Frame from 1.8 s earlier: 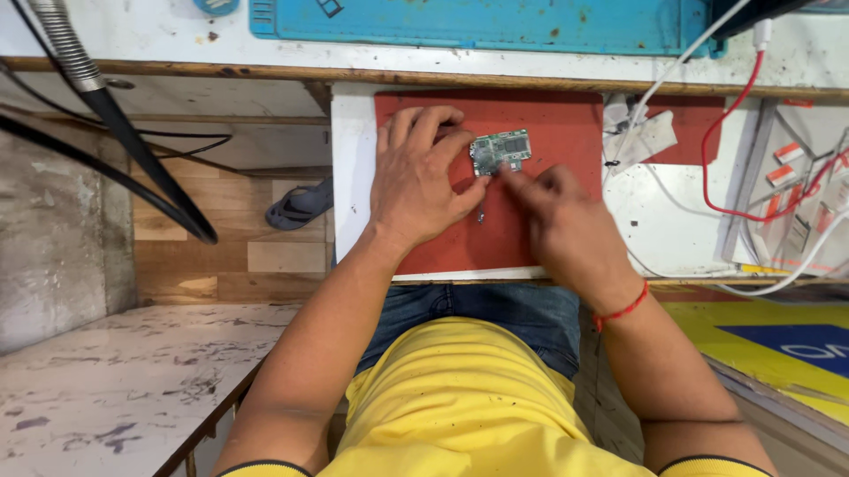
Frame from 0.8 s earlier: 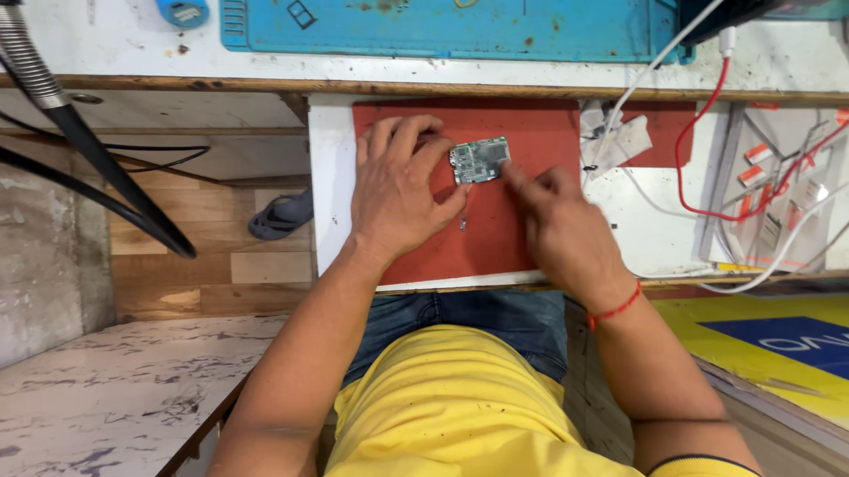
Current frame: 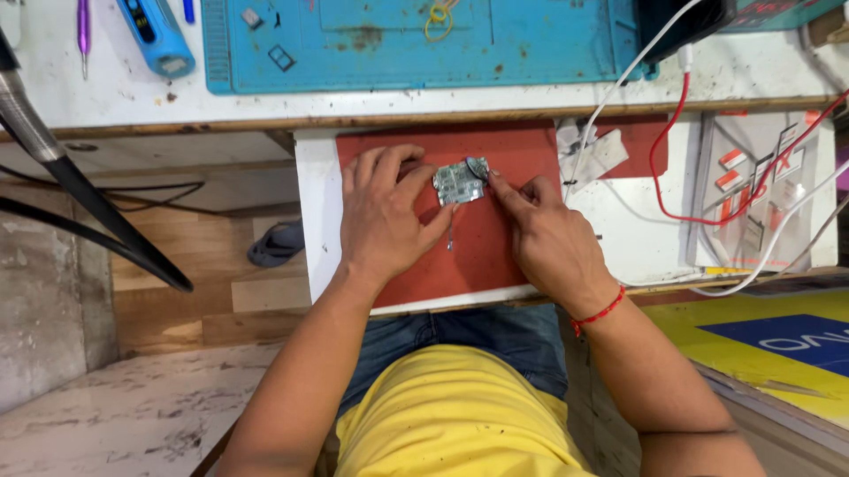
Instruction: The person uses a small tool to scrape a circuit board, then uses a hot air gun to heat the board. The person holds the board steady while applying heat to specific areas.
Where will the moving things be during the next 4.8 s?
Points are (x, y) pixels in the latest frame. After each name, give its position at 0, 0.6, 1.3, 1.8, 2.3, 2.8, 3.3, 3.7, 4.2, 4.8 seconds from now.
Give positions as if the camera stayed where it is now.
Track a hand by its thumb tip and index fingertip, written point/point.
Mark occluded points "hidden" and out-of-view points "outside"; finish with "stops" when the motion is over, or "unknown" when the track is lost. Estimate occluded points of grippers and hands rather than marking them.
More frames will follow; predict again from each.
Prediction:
purple and teal toothbrush: (487, 176) (493, 187) (485, 188) (489, 176) (491, 166) (490, 163) (476, 168) (470, 190) (475, 191) (484, 184)
right hand: (523, 213)/(495, 176) (512, 221)/(484, 177) (505, 226)/(473, 182) (510, 223)/(478, 180) (515, 217)/(481, 176) (512, 210)/(484, 172) (513, 213)/(482, 173) (504, 220)/(473, 184) (506, 217)/(474, 179) (512, 219)/(483, 176)

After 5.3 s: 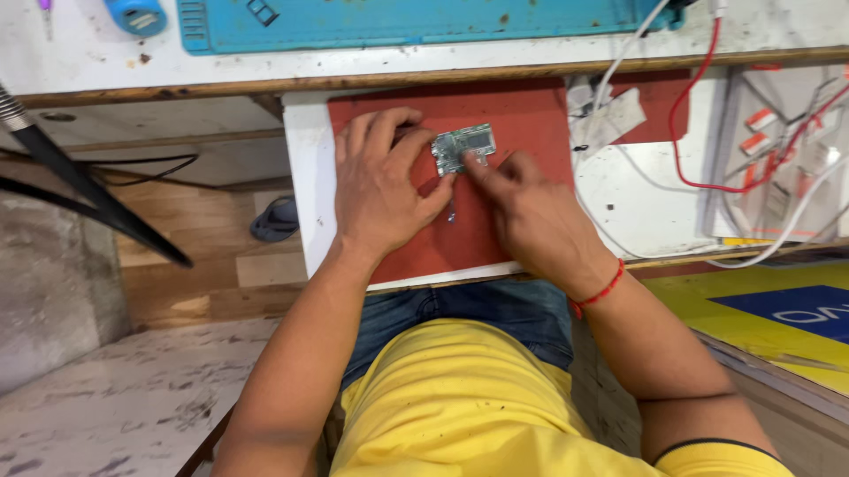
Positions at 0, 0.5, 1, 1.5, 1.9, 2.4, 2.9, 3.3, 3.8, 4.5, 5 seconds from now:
purple and teal toothbrush: (468, 158) (468, 165) (530, 132) (604, 263) (536, 106) stops
black hot air gun with hose: (11, 111) (11, 111) (11, 111) (239, 72) (420, 203) (500, 260) (287, 186) (303, 192) (293, 197) (287, 220) (278, 201)
left hand: (447, 177)/(431, 134) (449, 177)/(432, 135) (450, 178)/(431, 129) (271, 119)/(235, 109) (433, 233)/(420, 195) (488, 311)/(462, 271) (328, 169)/(339, 156) (353, 185)/(351, 164) (344, 195)/(342, 167) (334, 182)/(341, 162) (330, 177)/(332, 154)
right hand: (510, 191)/(477, 144) (515, 195)/(478, 151) (537, 169)/(530, 136) (610, 280)/(627, 255) (576, 309)/(620, 281) (510, 294)/(527, 262) (469, 165)/(438, 126) (459, 163)/(430, 129) (454, 166)/(435, 126) (455, 165)/(440, 129) (451, 157)/(434, 120)

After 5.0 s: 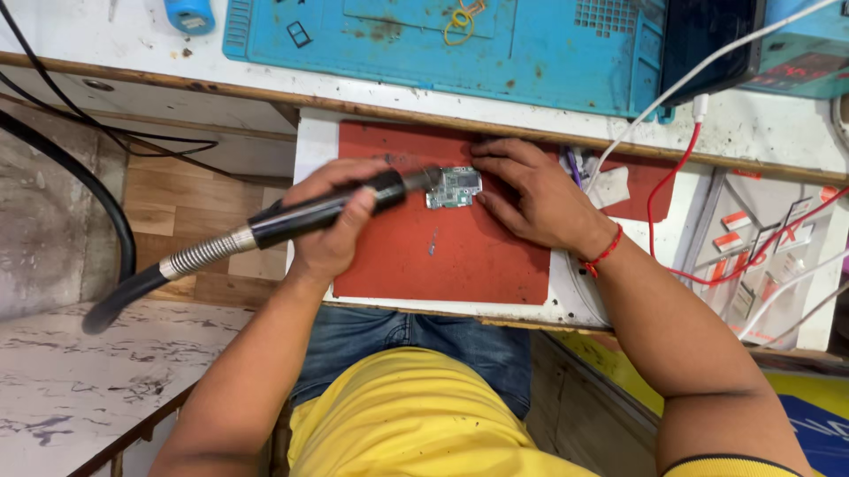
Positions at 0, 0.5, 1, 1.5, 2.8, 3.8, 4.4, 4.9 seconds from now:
black hot air gun with hose: (332, 209) (340, 204) (344, 219) (354, 224) (350, 219) (345, 216) (348, 228) (335, 208)
left hand: (371, 195)/(376, 174) (385, 206)/(388, 181) (386, 207)/(389, 183) (390, 210)/(393, 185) (391, 212)/(392, 185) (382, 198)/(384, 177) (392, 214)/(391, 193) (382, 199)/(382, 179)

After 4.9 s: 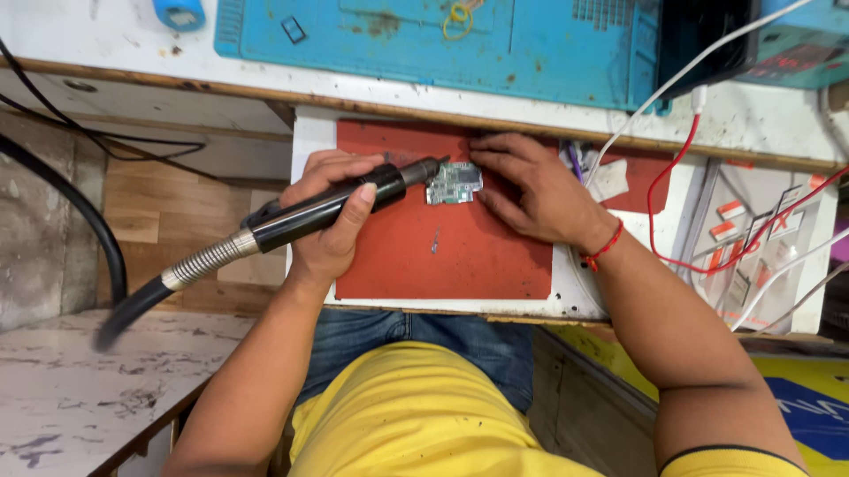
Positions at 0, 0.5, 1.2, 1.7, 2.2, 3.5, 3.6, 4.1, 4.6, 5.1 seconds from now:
black hot air gun with hose: (332, 208) (344, 215) (331, 209) (324, 238) (326, 238) (348, 238) (342, 231) (358, 243) (343, 235) (332, 229)
left hand: (378, 197)/(377, 176) (390, 199)/(384, 174) (373, 194)/(370, 175) (368, 233)/(363, 208) (365, 218)/(354, 192) (394, 224)/(376, 190) (399, 229)/(380, 193) (403, 235)/(386, 200) (389, 224)/(369, 192) (386, 227)/(369, 196)

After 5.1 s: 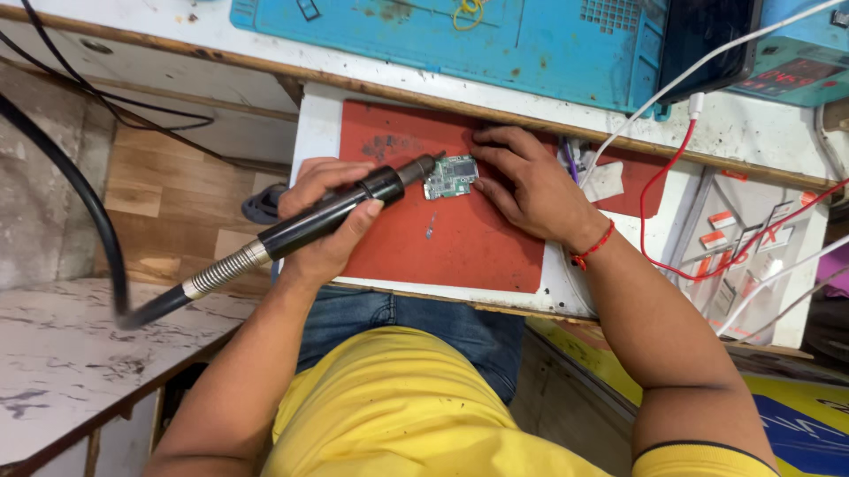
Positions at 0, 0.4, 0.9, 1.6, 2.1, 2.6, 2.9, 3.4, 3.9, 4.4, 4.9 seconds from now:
black hot air gun with hose: (334, 212) (335, 217) (337, 209) (348, 223) (350, 229) (343, 210) (350, 222) (347, 227) (341, 214) (337, 212) (347, 220)
left hand: (387, 214)/(373, 182) (385, 208)/(370, 176) (390, 213)/(375, 179) (396, 223)/(384, 192) (398, 227)/(388, 195) (392, 212)/(377, 178) (398, 218)/(382, 184) (394, 221)/(380, 185) (389, 211)/(374, 177) (391, 218)/(378, 184) (398, 221)/(382, 182)

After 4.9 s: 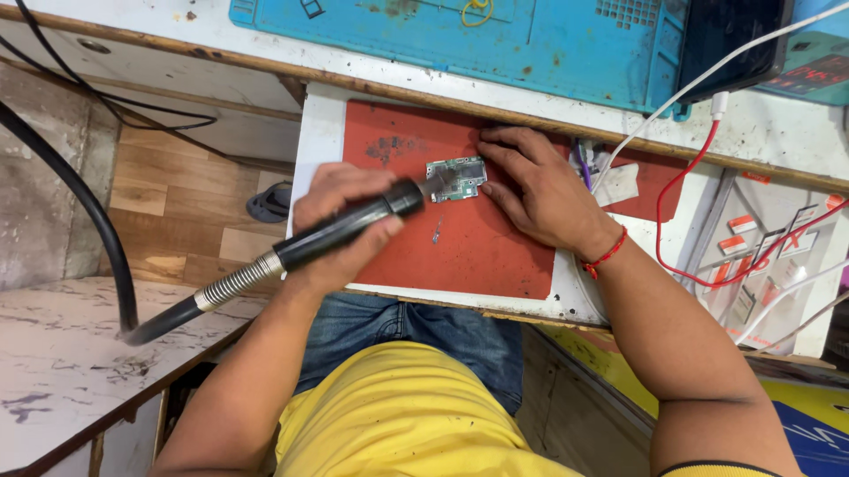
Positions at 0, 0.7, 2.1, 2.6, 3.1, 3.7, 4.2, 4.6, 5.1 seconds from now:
black hot air gun with hose: (352, 225) (346, 228) (340, 211) (344, 220) (350, 224) (346, 219) (347, 219) (356, 228) (349, 217)

